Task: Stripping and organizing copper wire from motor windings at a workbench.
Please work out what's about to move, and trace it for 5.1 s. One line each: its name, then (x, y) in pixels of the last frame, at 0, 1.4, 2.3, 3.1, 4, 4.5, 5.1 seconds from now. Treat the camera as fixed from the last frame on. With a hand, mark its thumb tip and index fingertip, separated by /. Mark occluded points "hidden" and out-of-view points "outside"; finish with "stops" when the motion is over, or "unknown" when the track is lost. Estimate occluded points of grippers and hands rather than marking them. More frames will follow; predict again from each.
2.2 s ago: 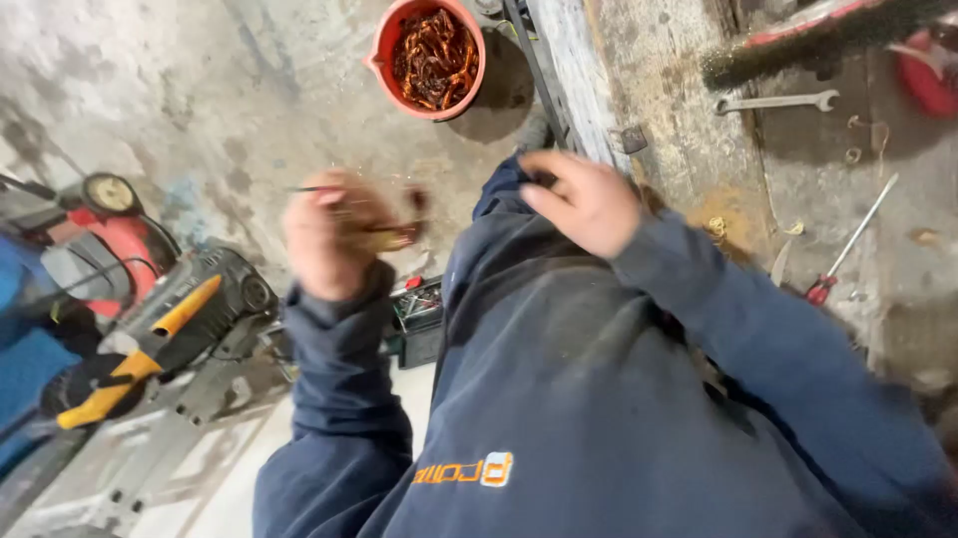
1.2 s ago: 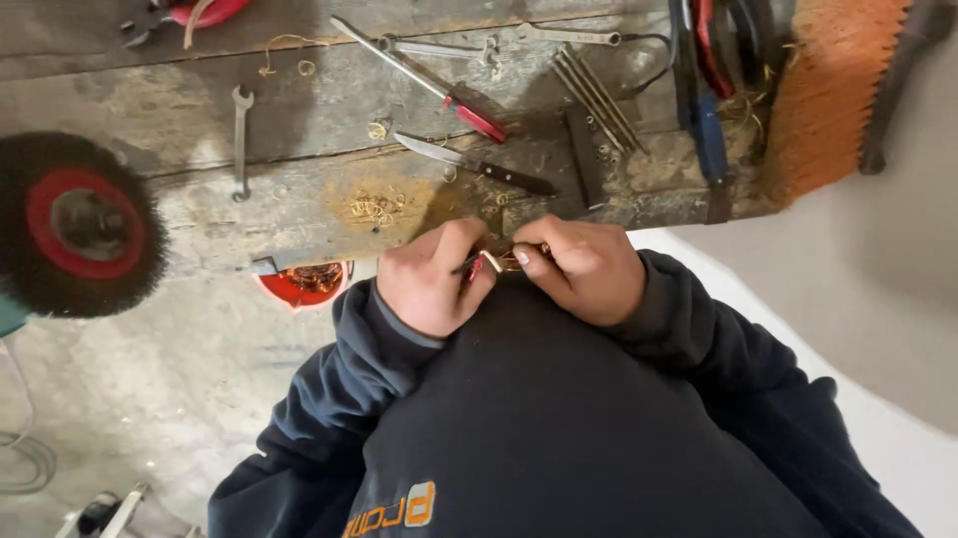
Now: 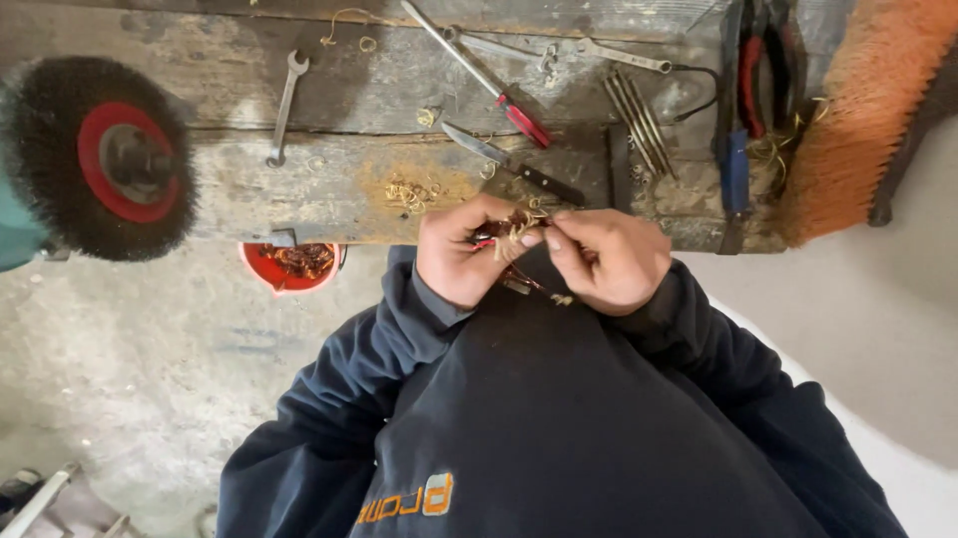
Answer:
copper winding bundle with red and white leads: (506, 257) (499, 223) (443, 220) (482, 220) (488, 229) (479, 235) (512, 237)
small clump of copper wire: (536, 221) (521, 183) (531, 178) (522, 185) (539, 185) (553, 203) (537, 205)
left hand: (541, 242)/(527, 224) (516, 205)/(504, 219) (468, 190)/(449, 204) (520, 203)/(506, 186) (506, 209)/(502, 210) (516, 216)/(531, 189) (514, 209)/(523, 191)
right hand: (550, 231)/(553, 225) (532, 198)/(518, 179) (550, 192)/(523, 181) (532, 199)/(532, 167) (552, 198)/(538, 171) (551, 210)/(530, 221) (551, 209)/(530, 197)

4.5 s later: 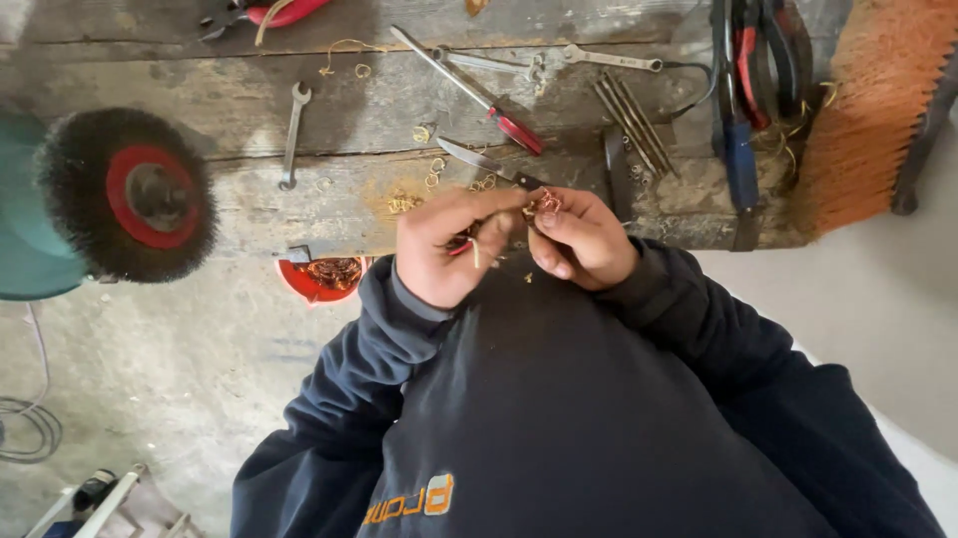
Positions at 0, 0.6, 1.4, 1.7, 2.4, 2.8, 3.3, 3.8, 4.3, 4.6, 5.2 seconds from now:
copper winding bundle with red and white leads: (467, 241) (499, 241) (345, 316) (233, 472) (303, 339) (410, 275) (494, 222) (486, 268) (481, 293) (482, 296) (489, 298)
small clump of copper wire: (545, 203) (530, 207) (458, 253) (322, 316) hidden hidden hidden hidden hidden hidden hidden
left hand: (501, 219)/(514, 192) (501, 213)/(506, 194) (305, 293)/(324, 293) (196, 493)/(202, 482) (261, 339)/(280, 318) (390, 316)/(399, 230) (486, 249)/(496, 231) (478, 304)/(469, 278) (478, 321)/(463, 292) (485, 320)/(470, 297) (486, 327)/(481, 286)
right hand: (544, 211)/(524, 223) (542, 210)/(522, 199) (457, 259)/(451, 283) (334, 322)/(337, 329) (322, 354)/(316, 320) (448, 275)/(434, 250) (530, 209)/(523, 186) (520, 262)/(496, 228) (500, 320)/(486, 277) (500, 298)/(498, 277) (509, 301)/(509, 291)

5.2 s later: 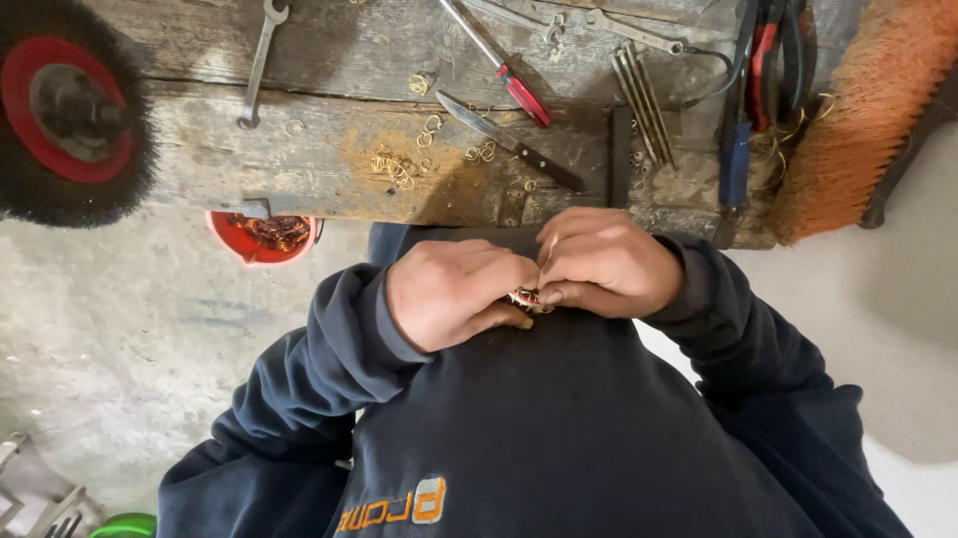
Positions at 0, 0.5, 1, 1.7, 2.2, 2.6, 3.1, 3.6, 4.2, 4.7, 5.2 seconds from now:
copper winding bundle with red and white leads: (528, 299) (553, 303) (525, 242) (530, 235) (497, 190) (420, 138) (455, 154) (490, 252) (506, 243) (510, 226) (581, 184)
left hand: (522, 328)/(527, 287) (514, 305)/(537, 300) (504, 276)/(502, 241) (513, 269)/(502, 238) (484, 224)/(477, 203) (432, 172)/(414, 145) (464, 203)/(452, 166) (479, 268)/(484, 244) (504, 270)/(517, 242) (499, 249)/(492, 250) (479, 313)/(474, 318)
right hand: (547, 303)/(547, 294) (527, 275)/(526, 277) (546, 185)/(513, 218) (520, 256)/(519, 240) (539, 258)/(532, 260) (520, 255)/(524, 244) (511, 188)/(525, 179) (516, 255)/(512, 229) (527, 263)/(513, 237) (520, 253)/(527, 227) (590, 189)/(613, 185)

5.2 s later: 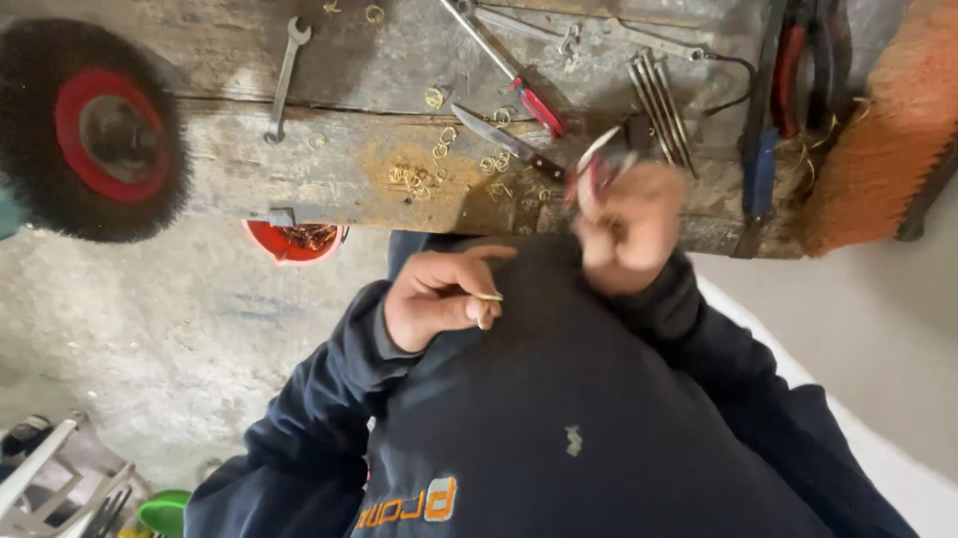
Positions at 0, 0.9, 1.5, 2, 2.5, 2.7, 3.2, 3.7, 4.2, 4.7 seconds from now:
copper winding bundle with red and white leads: (591, 179) (514, 207) (515, 203) (524, 182) (550, 204) (546, 200) (544, 203) (564, 211) (545, 223) (533, 218)
curled piece of binding string: hidden hidden hidden hidden hidden hidden (528, 276) (435, 189) (339, 98) (339, 98)
left hand: (484, 311)/(481, 317) (498, 219)/(514, 199) (494, 211)/(501, 210) (535, 233)/(522, 185) (534, 219)/(535, 211) (534, 220)/(537, 211) (534, 229)/(528, 204) (365, 169)/(398, 131) (476, 183)/(510, 144) (459, 181)/(454, 167)
right hand: (601, 185)/(624, 181) (526, 244)/(527, 210) (534, 240)/(550, 215) (556, 199)/(561, 197) (579, 189)/(568, 196) (582, 191)/(574, 192) (540, 226)/(550, 191) (566, 191)/(547, 156) (526, 217)/(517, 198) (512, 228)/(503, 210)

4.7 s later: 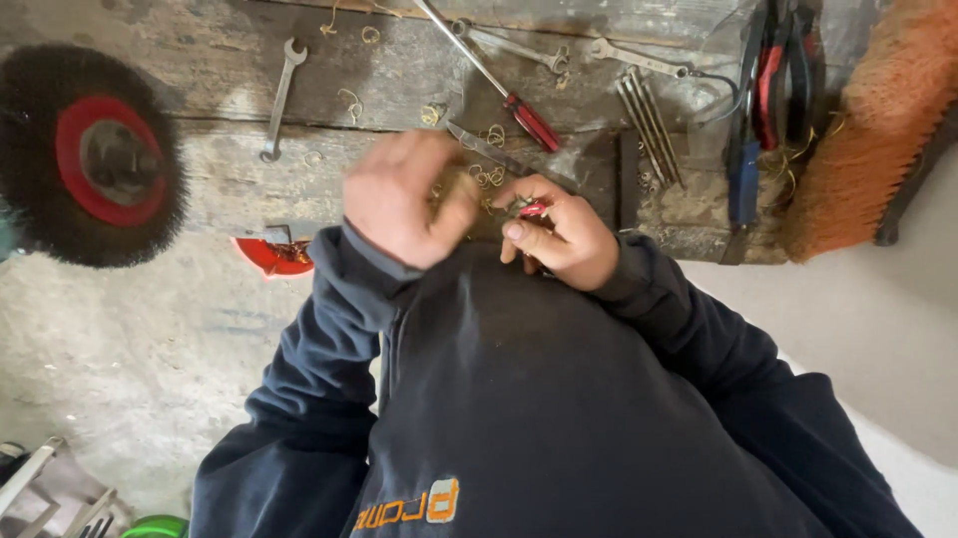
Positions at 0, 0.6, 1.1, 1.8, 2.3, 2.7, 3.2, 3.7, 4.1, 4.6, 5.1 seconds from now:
copper winding bundle with red and white leads: (530, 212) (531, 233) (520, 251) (518, 249) (526, 245) (523, 226) (523, 246) (531, 255) (528, 249) (538, 253) (553, 262)
left hand: (457, 173)/(451, 159) (513, 232)/(523, 223) (508, 247)/(513, 241) (489, 237)/(495, 235) (484, 217)/(494, 219) (515, 236)/(487, 218) (518, 255)/(518, 259) (504, 233)/(516, 264) (487, 209)/(503, 245) (498, 217)/(513, 249) (511, 259)/(510, 255)
right hand: (510, 223)/(499, 205) (505, 246)/(509, 236) (534, 247)/(505, 228) (526, 226)/(508, 224) (533, 238)/(528, 223) (536, 225)/(535, 199) (539, 249)/(533, 240) (538, 244)/(541, 242) (547, 229)/(550, 230) (550, 255)/(561, 256) (573, 279)/(570, 245)

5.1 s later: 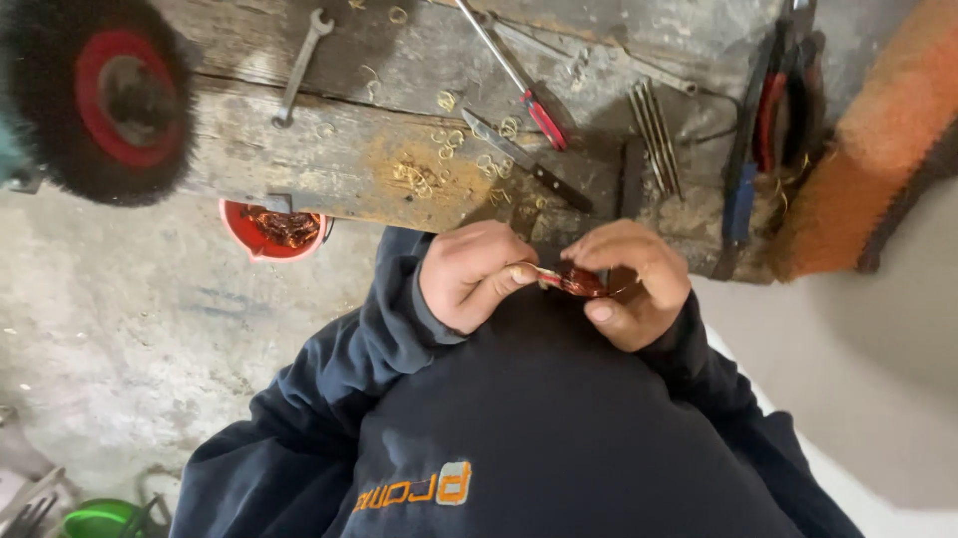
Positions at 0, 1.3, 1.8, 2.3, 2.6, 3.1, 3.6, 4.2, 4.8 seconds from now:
copper winding bundle with red and white leads: (573, 281) (545, 258) (563, 214) (558, 208) (564, 233) (573, 251) (589, 242) (581, 269) (584, 286)
left hand: (533, 274)/(531, 270) (515, 243)/(508, 256) (518, 233)/(524, 234) (539, 244)/(539, 242) (565, 250)/(563, 244) (599, 285)/(580, 275) (560, 284)/(552, 277) (573, 353)/(550, 320) (565, 356)/(529, 333)
right hand: (591, 299)/(592, 266) (586, 271)/(585, 265) (595, 384)/(603, 380) (575, 227)/(588, 214) (568, 242)/(579, 233) (572, 252)/(560, 223) (573, 277)/(595, 230) (572, 331)/(579, 301) (581, 341)/(596, 319)

